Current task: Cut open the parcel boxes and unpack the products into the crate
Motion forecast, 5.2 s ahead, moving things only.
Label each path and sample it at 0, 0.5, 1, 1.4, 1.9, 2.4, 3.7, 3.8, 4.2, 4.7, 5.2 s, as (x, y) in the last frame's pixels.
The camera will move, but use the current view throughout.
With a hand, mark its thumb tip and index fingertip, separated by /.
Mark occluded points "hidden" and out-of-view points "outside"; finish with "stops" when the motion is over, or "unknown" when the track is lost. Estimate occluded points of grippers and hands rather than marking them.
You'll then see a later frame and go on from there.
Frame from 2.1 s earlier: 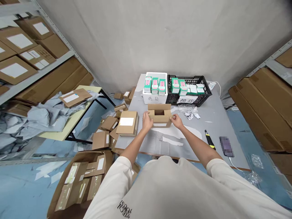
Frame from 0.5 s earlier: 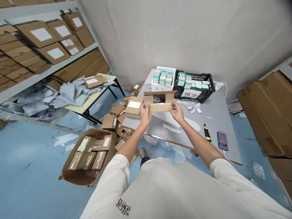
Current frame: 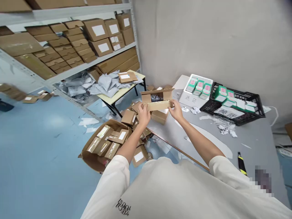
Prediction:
open cardboard box: (157, 100) (137, 100) (149, 101) (149, 101) (149, 101) (149, 101) hidden hidden hidden hidden hidden
taped cardboard parcel with white label: (160, 114) (160, 114) (161, 111) (162, 111) (165, 113) (191, 122) (213, 138) (213, 138) (212, 138) (214, 139) (213, 140)
left hand: (148, 112)/(148, 105) (131, 112)/(131, 106) (142, 111)/(143, 106) (153, 114)/(154, 109) (158, 116)/(160, 112) (185, 127)/(187, 123) (213, 146)/(216, 143) (214, 146)/(217, 143) (212, 144)/(217, 141) (210, 134)/(211, 129) (212, 135)/(209, 126)
right hand: (170, 108)/(169, 102) (147, 105)/(146, 101) (157, 109)/(156, 106) (165, 116)/(165, 113) (169, 120)/(170, 115) (198, 134)/(198, 127) (224, 142)/(224, 140) (224, 139)/(224, 137) (223, 135)/(224, 134) (236, 145)/(234, 144) (235, 149)/(238, 142)

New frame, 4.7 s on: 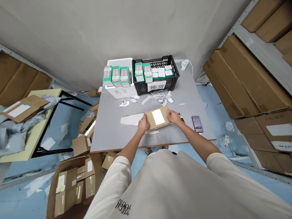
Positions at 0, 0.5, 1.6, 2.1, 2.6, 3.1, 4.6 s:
right hand: (169, 116)/(169, 115) (170, 119)/(171, 110) (169, 114)/(171, 114) (169, 114)/(169, 106) (168, 115)/(168, 109) (166, 117)/(168, 117) (169, 115)/(171, 115)

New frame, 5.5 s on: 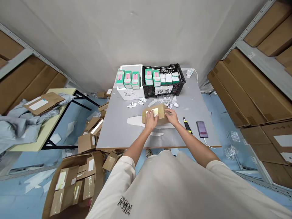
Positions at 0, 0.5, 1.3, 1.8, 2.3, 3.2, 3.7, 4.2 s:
taped cardboard parcel with white label: (155, 114) (150, 114) (165, 116) (154, 114) (146, 117) (159, 118) stops
left hand: (157, 115)/(154, 110) (146, 115)/(145, 109) (158, 119)/(158, 112) (161, 119)/(158, 115) (136, 122)/(135, 116) (157, 125)/(159, 120) (159, 127)/(160, 120) (160, 127)/(160, 119)
right hand: (166, 113)/(165, 111) (155, 115)/(159, 111) (171, 117)/(174, 112) (164, 114)/(161, 112) (156, 122)/(156, 118) (172, 124)/(170, 121) (187, 128)/(186, 126) (187, 128)/(187, 125)

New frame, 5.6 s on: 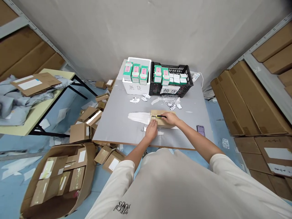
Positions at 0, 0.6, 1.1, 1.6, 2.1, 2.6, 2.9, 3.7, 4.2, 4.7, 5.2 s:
black and yellow utility knife: (162, 116) (164, 116) (183, 118) (190, 117) (187, 118) (183, 117) (189, 123) (187, 126) stops
left hand: (156, 129)/(158, 121) (156, 130)/(158, 122) (156, 129)/(158, 121) (165, 126)/(167, 120) (168, 126)/(169, 119) (169, 126)/(170, 119) (168, 126)/(169, 119) (169, 127)/(170, 120) (169, 127)/(170, 120) (175, 128)/(175, 120) (174, 127)/(176, 120)
right hand: (162, 118)/(160, 116) (165, 118)/(163, 117) (184, 120)/(182, 120) (191, 120)/(188, 119) (189, 120)/(187, 120) (185, 119)/(183, 119) (187, 124)/(187, 125) (185, 126)/(184, 127) stops

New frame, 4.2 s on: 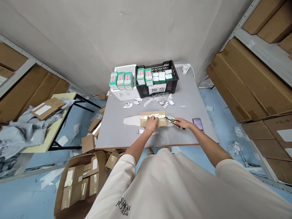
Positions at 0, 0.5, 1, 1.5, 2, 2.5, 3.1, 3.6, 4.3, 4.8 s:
black and yellow utility knife: (176, 123) (175, 122) (174, 122) (172, 119) (176, 123) (176, 118) (172, 120) (171, 120) (176, 114) (156, 111)
left hand: (157, 126)/(157, 119) (164, 125)/(163, 118) (164, 125)/(163, 118) (164, 125)/(163, 118) (164, 125)/(163, 118) (162, 120)/(162, 114) (158, 116)/(159, 110) (157, 117)/(160, 111) (159, 118)/(159, 112) (149, 128)/(150, 123)
right hand: (173, 123)/(174, 124) (173, 122)/(175, 124) (173, 122)/(173, 124) (172, 120)/(173, 122) (173, 123)/(175, 124) (174, 118)/(175, 120) (174, 122)/(171, 118) (172, 122)/(169, 117) (177, 116)/(176, 113) (156, 114)/(156, 112)

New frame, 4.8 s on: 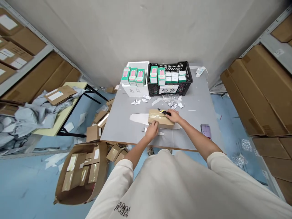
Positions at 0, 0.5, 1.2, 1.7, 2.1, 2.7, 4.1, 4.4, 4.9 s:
black and yellow utility knife: (166, 113) (168, 116) (174, 116) (172, 118) (176, 120) (174, 119) (177, 125) (176, 124) (185, 117)
left hand: (158, 128)/(159, 123) (156, 125)/(156, 121) (168, 126)/(163, 116) (157, 128)/(164, 119) (159, 127)/(163, 119) (160, 127)/(163, 121) (162, 119)/(164, 112) stops
right hand: (166, 115)/(166, 113) (167, 119)/(168, 117) (172, 118)/(173, 117) (171, 119)/(172, 119) (176, 121)/(176, 121) (177, 120)/(175, 119) (178, 127)/(175, 122) (177, 126)/(175, 121) (185, 120)/(185, 116)

